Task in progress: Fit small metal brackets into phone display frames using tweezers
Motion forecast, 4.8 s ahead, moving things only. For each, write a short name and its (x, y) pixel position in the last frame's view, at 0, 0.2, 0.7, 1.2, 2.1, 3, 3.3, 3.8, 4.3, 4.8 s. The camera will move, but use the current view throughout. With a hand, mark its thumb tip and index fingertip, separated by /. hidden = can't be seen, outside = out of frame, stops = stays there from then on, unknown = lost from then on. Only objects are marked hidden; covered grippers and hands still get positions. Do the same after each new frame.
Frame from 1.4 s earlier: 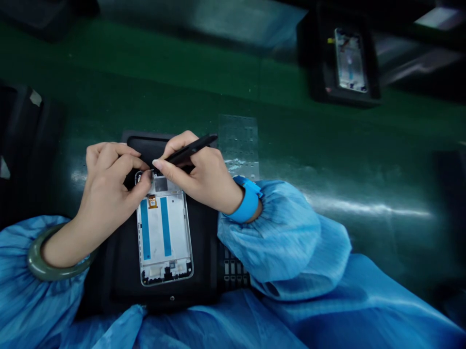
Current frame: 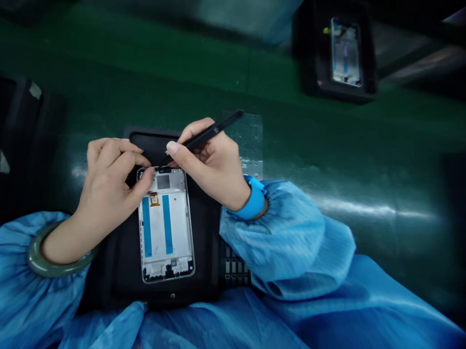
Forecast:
black tweezers: (205, 136) (214, 132) (198, 142) (193, 147) (189, 155) (189, 152) (185, 156) (178, 153) (183, 149) (179, 156)
left hand: (148, 170)/(148, 167) (144, 174)/(148, 167) (142, 178)/(149, 168) (147, 183)/(148, 168) (147, 185)/(149, 168) (148, 184)/(148, 167) (148, 183)/(147, 166) stops
right hand: (168, 149)/(182, 145) (177, 140)/(188, 139) (159, 159)/(173, 150) (158, 164)/(167, 155) (157, 169)/(164, 159) (156, 164)/(163, 156) (153, 169)/(158, 159) (148, 165)/(152, 159) (153, 157)/(158, 157) (153, 161)/(154, 162)

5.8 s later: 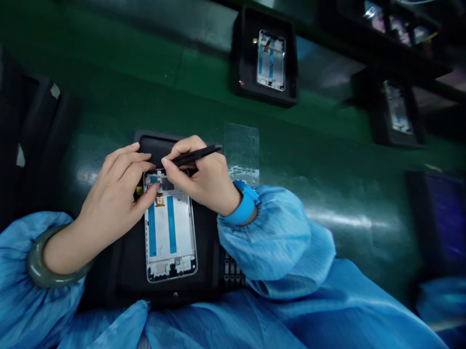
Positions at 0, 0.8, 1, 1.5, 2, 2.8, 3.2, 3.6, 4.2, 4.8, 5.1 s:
black tweezers: (192, 156) (194, 156) (212, 145) (210, 140) (210, 141) (197, 155) (203, 158) (212, 161) (229, 124) (168, 1) (197, 62)
black tray with phone frame: (170, 223) (170, 223) (170, 223) (170, 223) (170, 223) (170, 223) (170, 223) (170, 223) (174, 199) outside outside
black tray with phone frame: (268, 58) (268, 58) (268, 58) (268, 58) (268, 58) (268, 58) (268, 58) (268, 58) (268, 58) (268, 58) outside
left hand: (153, 185)/(156, 169) (154, 185)/(155, 170) (155, 185)/(154, 170) (156, 186)/(154, 170) (157, 186)/(154, 171) (155, 186)/(154, 169) (155, 185)/(155, 170) (154, 185)/(154, 171) (132, 174)/(127, 143) (128, 169)/(125, 146) (134, 171)/(134, 153)
right hand: (166, 162)/(170, 161) (168, 160)/(173, 159) (175, 153)/(183, 153) (178, 147)/(186, 145) (177, 148)/(186, 147) (168, 162)/(172, 161) (172, 162)/(174, 163) (180, 158)/(180, 158) (223, 126)/(222, 121) (165, 14)/(171, 33) (193, 64)/(198, 60)

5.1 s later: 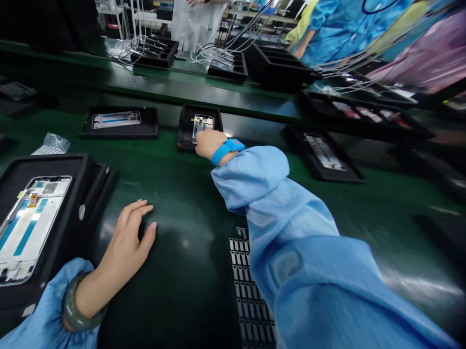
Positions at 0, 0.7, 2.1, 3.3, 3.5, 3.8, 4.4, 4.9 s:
black tweezers: (195, 142) hidden (275, 236) (232, 207) (213, 197) (198, 201) stops
black tray with phone frame: (200, 129) (192, 199) (179, 269) stops
small metal bracket: hidden hidden (244, 244) (198, 225) (184, 217) (174, 222) stops
left hand: (152, 223)/(153, 208) (142, 221)/(146, 202) (239, 284)/(243, 264) (177, 248)/(176, 227) (173, 253)/(174, 233) (168, 257)/(169, 236) stops
right hand: (193, 144)/(196, 141) (202, 243)/(192, 237) (255, 233)/(260, 235) (210, 207)/(214, 208) (192, 198)/(198, 199) (179, 208)/(186, 206) (176, 214)/(183, 209) (176, 213)/(183, 209)

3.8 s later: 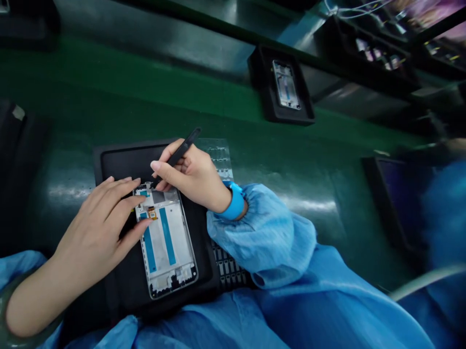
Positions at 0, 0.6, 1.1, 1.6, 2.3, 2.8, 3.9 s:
black tweezers: (178, 154) (176, 156) (176, 156) (174, 157) (185, 148) (185, 156) (184, 161)
left hand: (146, 222)/(145, 200) (146, 219)/(142, 198) (145, 220)/(142, 198) (145, 218)/(150, 196) (144, 215)/(150, 191) stops
right hand: (152, 166)/(162, 162) (150, 175)/(159, 167) (149, 173)/(159, 166) (148, 173)/(158, 167) (158, 149)/(165, 147) (152, 168)/(161, 164) (152, 169)/(160, 166)

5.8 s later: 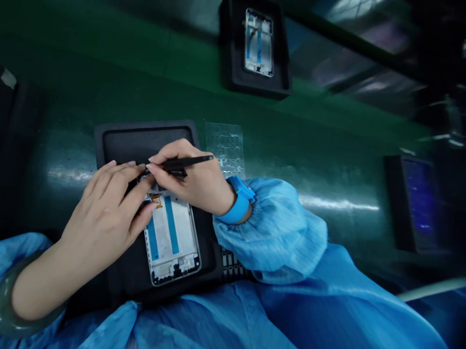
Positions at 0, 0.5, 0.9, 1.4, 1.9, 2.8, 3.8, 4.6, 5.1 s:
black tweezers: (182, 164) (185, 148) (205, 139) (195, 147) (231, 131) outside (209, 124) (310, 179) (276, 174)
black tray with phone frame: (165, 219) (165, 219) (165, 219) (165, 219) (165, 219) outside outside stops
black tray with phone frame: (256, 44) (256, 44) (256, 44) (256, 44) (256, 44) (256, 44) (224, 61) (181, 227) (181, 227)
left hand: (149, 205)/(153, 179) (150, 203)/(154, 177) (150, 204)/(155, 177) (150, 205)/(156, 179) (149, 205)/(156, 180) (128, 176)/(117, 134) (127, 171)/(127, 148) (173, 210)/(192, 198) (228, 227)/(232, 204)
right hand: (151, 168)/(153, 162) (154, 158)/(160, 155) (167, 148)/(177, 147) (161, 155)/(167, 153) (187, 134)/(181, 135) outside/(211, 9) (221, 121)/(209, 114) (318, 165)/(285, 174) (254, 173)/(255, 172)

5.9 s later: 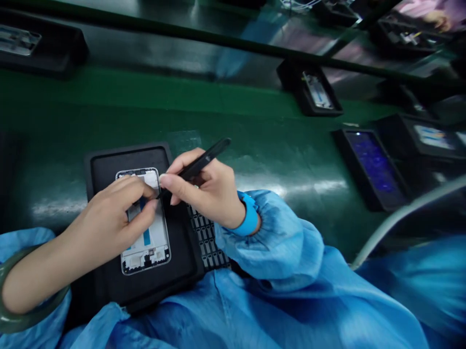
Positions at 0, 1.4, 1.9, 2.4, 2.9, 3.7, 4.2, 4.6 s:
black tweezers: (198, 165) (146, 149) (146, 148) (159, 138) (158, 143) (151, 154) (148, 160) (148, 159)
small metal bracket: (159, 193) (129, 178) hidden hidden hidden hidden hidden hidden
left hand: (154, 202)/(154, 203) (128, 204)/(123, 190) (126, 204)/(131, 187) (126, 202)/(132, 186) (127, 201)/(133, 183) stops
right hand: (161, 181)/(171, 174) (122, 161)/(135, 161) (123, 162)/(134, 161) (130, 143)/(142, 145) (131, 152)/(140, 150) (129, 161)/(133, 160) (129, 164)/(131, 164) (128, 165)/(132, 163)

